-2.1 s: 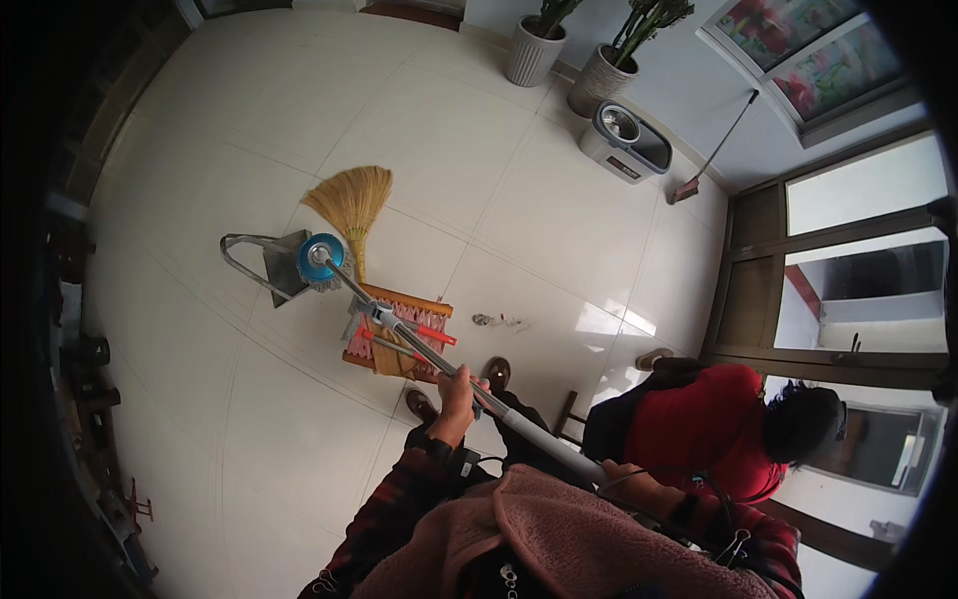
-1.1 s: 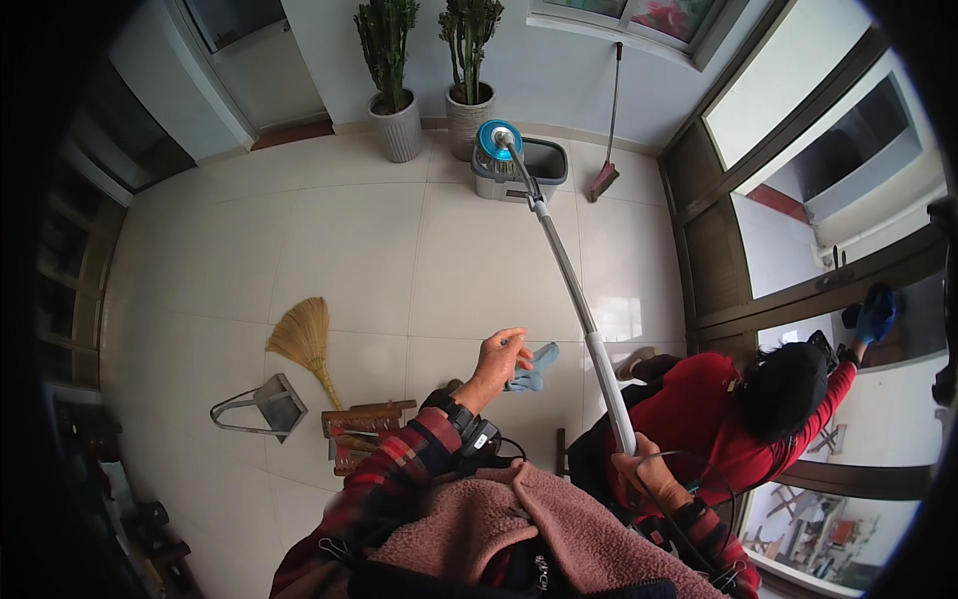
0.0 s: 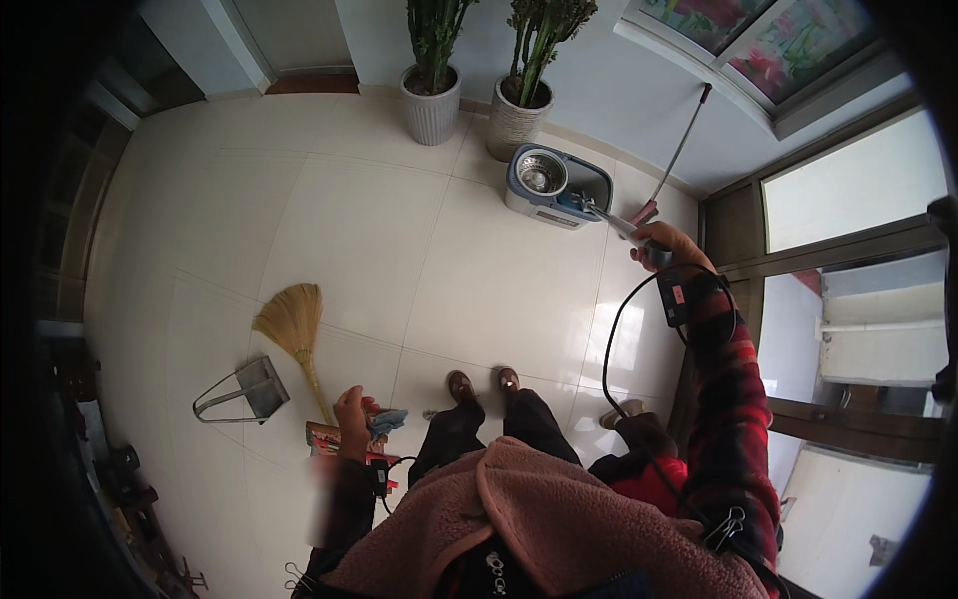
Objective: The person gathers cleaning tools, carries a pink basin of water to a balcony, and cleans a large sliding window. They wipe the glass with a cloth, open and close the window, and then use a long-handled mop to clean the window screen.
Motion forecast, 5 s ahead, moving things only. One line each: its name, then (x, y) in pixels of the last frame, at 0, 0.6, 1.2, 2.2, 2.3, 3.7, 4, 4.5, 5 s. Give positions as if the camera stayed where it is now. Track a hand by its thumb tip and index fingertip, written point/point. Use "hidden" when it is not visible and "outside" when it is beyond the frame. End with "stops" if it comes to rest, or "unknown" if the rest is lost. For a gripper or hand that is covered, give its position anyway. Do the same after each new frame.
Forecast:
spin mop with blue head: (617, 225) (522, 179) (408, 246) hidden hidden (371, 357) (371, 357) hidden hidden
blue-grey cloth: (385, 421) (416, 470) (449, 508) (407, 506) (406, 506) (403, 513) (399, 507) (395, 501) (412, 527)
red-handled scraper: (354, 457) (354, 457) (354, 457) (354, 457) (354, 457) (347, 444) (329, 428) (328, 475) (362, 547)
left hand: (358, 384)/(360, 384) (384, 468)/(391, 465) (425, 519)/(430, 515) (392, 519)/(397, 512) (387, 518)/(392, 511) (411, 519)/(415, 515) (405, 516)/(409, 512) (399, 501)/(403, 495) (397, 529)/(402, 521)
right hand: (638, 248)/(637, 235) (528, 103)/(525, 114) (424, 212)/(426, 195) (428, 200)/(436, 203) (425, 205)/(433, 208) (376, 440)/(379, 430) (364, 420)/(367, 408) (353, 466)/(353, 459) (380, 538)/(386, 531)

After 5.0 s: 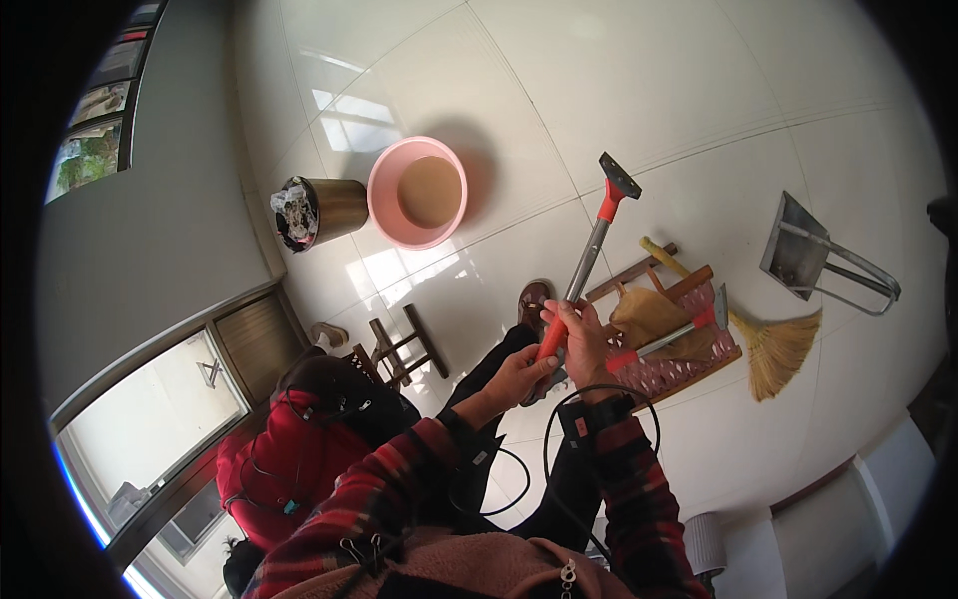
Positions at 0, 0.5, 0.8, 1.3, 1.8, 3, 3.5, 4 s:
blue-grey cloth: (539, 389) (511, 272) (545, 263) (612, 337) (640, 391) (692, 485) (717, 475) (693, 430)
red-handled scraper: (587, 262) (512, 187) (516, 184) (512, 167) (504, 168) stops
red-handled scraper: (663, 341) (663, 341) (663, 341) (663, 341) (663, 341) (699, 480) (721, 482) (697, 441)
tan cloth: (647, 316) (647, 316) (647, 316) (647, 316) (647, 316) (701, 440) (721, 446) (686, 390)
folding stool with pink woven seat: (663, 332) (663, 332) (663, 332) (663, 332) (663, 332) (672, 352) (622, 374) (443, 184)
left hand: (556, 357)/(556, 362) (518, 237)/(533, 254) (518, 236)/(538, 249) (518, 205)/(528, 215) (489, 210)/(484, 222) (645, 366)/(639, 351) (584, 400)/(579, 373) (422, 265)/(431, 264)
right hand: (567, 299)/(562, 297) (567, 305)/(570, 309) (542, 262)/(538, 256) (637, 370)/(626, 353) (681, 384)/(678, 399) (719, 464)/(715, 451) (742, 457)/(737, 439) (726, 408)/(722, 401)

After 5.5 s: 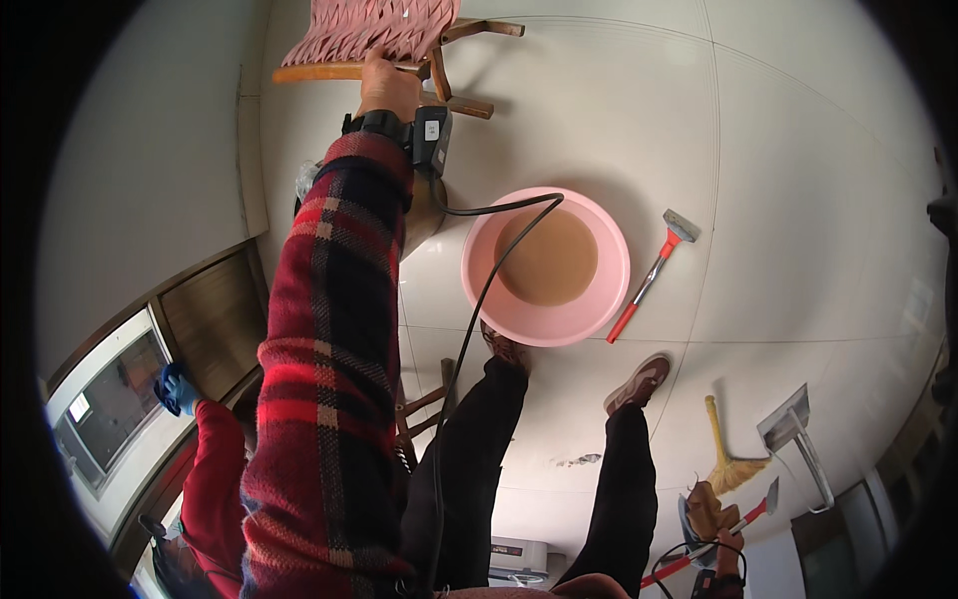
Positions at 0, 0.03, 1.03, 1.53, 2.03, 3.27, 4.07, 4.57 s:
blue-grey cloth: (692, 532) (689, 531) (693, 528) (722, 502) (762, 520) hidden hidden hidden
red-handled scraper: (716, 542) (715, 542) (720, 539) (753, 510) (825, 503) outside (354, 587) (322, 576)
tan cloth: (708, 511) (707, 510) (709, 504) (740, 488) (772, 513) outside (364, 585) (331, 572)
pink plastic basin: (545, 267) (545, 267) (550, 262) (570, 314) (568, 532) outside outside (352, 590)
left hand: (384, 39)/(400, 37) (385, 41)/(401, 38) (501, 301)/(499, 293) (511, 372)/(513, 358) (523, 554)/(525, 532) outside outside outside/(382, 595)
right hand: (720, 526)/(724, 522) (719, 527)/(723, 522) (723, 523)/(726, 516) (755, 501)/(762, 478) (801, 519)/(803, 502) outside (359, 596)/(356, 584) (325, 581)/(322, 571)

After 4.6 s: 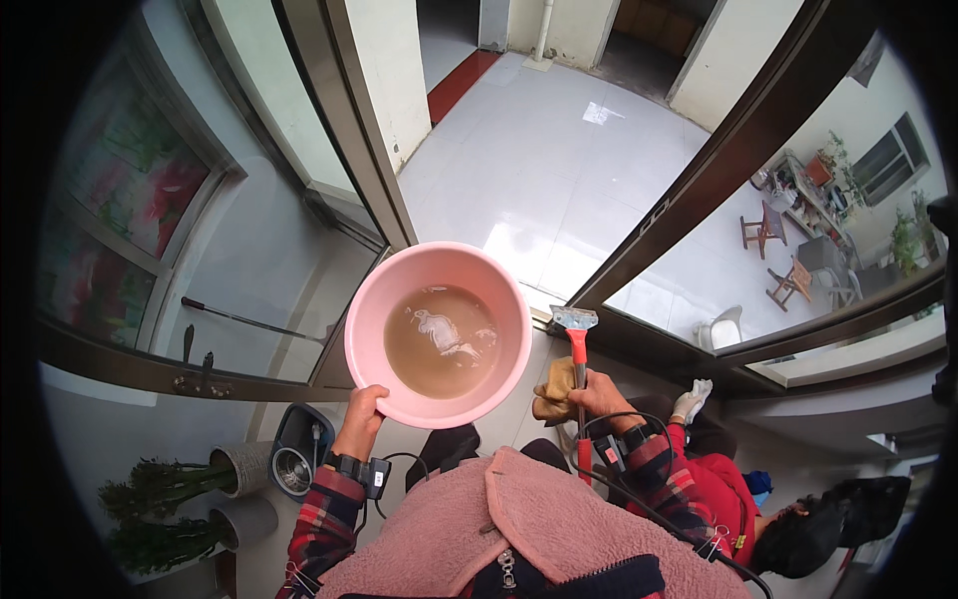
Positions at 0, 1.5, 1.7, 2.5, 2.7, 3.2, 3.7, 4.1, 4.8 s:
blue-grey cloth: hidden (612, 260) (615, 250) (627, 217) hidden hidden hidden hidden hidden
red-handled scraper: (581, 397) (629, 274) (643, 254) (652, 226) (668, 208) (665, 217) (718, 245) (764, 256) (809, 316)
tan cloth: (557, 391) (634, 263) (634, 246) (645, 221) (665, 200) (649, 204) (703, 229) (753, 243) (801, 304)
pink plastic basin: (439, 335) (514, 125) (531, 115) (592, 96) (616, 98) (675, 111) (725, 139) (768, 178) (824, 241)
left hand: (385, 387)/(391, 373) (478, 132)/(482, 130) (497, 115)/(498, 119) (562, 87)/(561, 90) (588, 86)/(588, 88) (651, 94)/(651, 99) (703, 120)/(703, 124) (750, 157)/(750, 160) (814, 221)/(813, 223)
right hand: (567, 391)/(563, 373) (637, 262)/(645, 271) (639, 245)/(648, 256) (649, 219)/(654, 229) (669, 200)/(675, 212) (654, 202)/(655, 214) (710, 227)/(706, 239) (757, 239)/(754, 251) (804, 299)/(798, 303)

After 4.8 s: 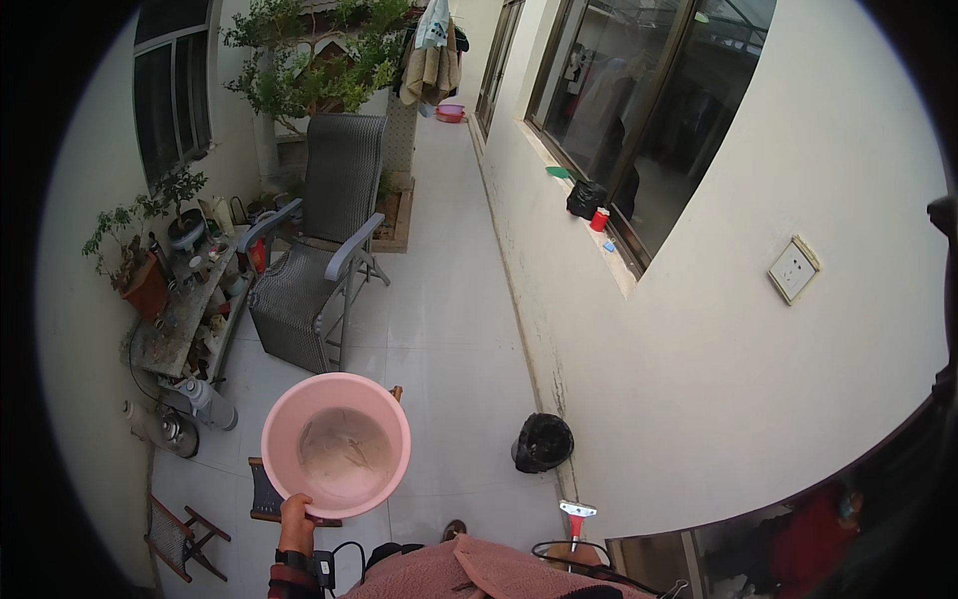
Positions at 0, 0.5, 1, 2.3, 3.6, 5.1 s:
blue-grey cloth: hidden hidden hidden (521, 190) (518, 167) (525, 163)
red-handled scraper: (576, 530) (577, 406) (563, 317) (540, 187) (534, 168) (549, 158)
tan cloth: (566, 556) (563, 429) (556, 333) (531, 186) (530, 166) (539, 159)
pink plastic basin: (335, 445) (387, 334) (422, 248) (452, 174) (479, 158) (480, 160)
left hand: (307, 494)/(304, 482) (356, 371)/(355, 368) (397, 271)/(395, 271) (433, 179)/(433, 181) (458, 159)/(459, 160) (460, 163)/(460, 164)
right hand: (552, 550)/(551, 551) (552, 416)/(554, 419) (553, 332)/(547, 336) (534, 185)/(541, 188) (531, 165)/(539, 169) (542, 157)/(548, 161)

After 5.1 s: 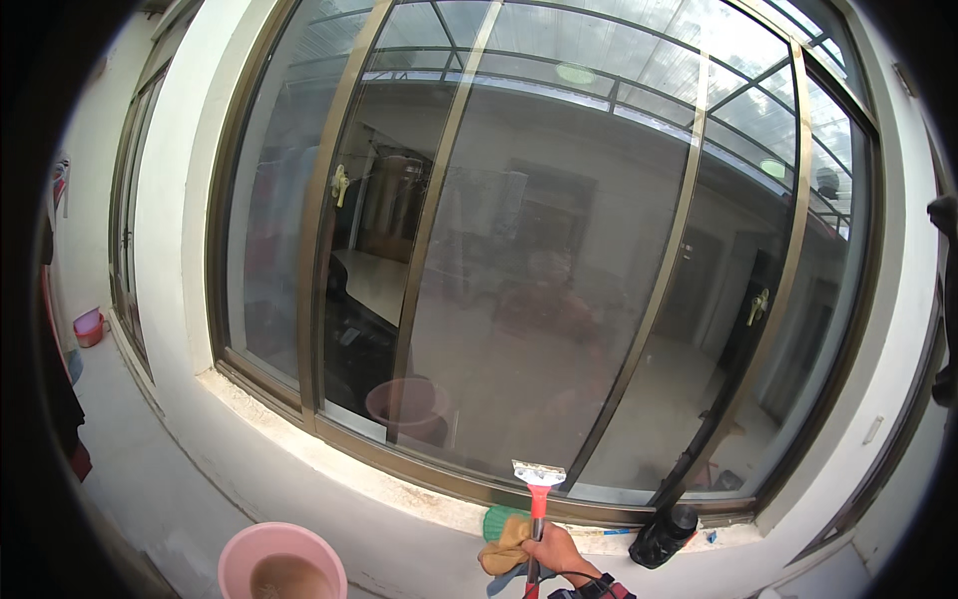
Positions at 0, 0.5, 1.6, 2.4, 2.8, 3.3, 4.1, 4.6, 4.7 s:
blue-grey cloth: (503, 580) (502, 558) (478, 574) (469, 577) (469, 577) (471, 578) (458, 590) (394, 570) (367, 565)
red-handled scraper: (536, 532) (535, 518) (510, 538) (501, 541) (504, 541) (504, 542) (486, 559) (408, 536) (377, 530)
tan cloth: (507, 547) (499, 526) (477, 543) (469, 545) (470, 545) (473, 546) (454, 560) (385, 544) (358, 541)
pink plastic basin: (283, 571) (279, 585) (267, 588) (260, 588) (258, 588) (260, 590) (252, 590) (223, 567) (216, 559)
right hand: (523, 544)/(528, 534) (523, 519)/(528, 508) (498, 532)/(502, 520) (489, 537)/(495, 529) (491, 537)/(497, 528) (492, 538)/(498, 528) (473, 550)/(480, 543) (396, 537)/(403, 531) (368, 535)/(372, 529)

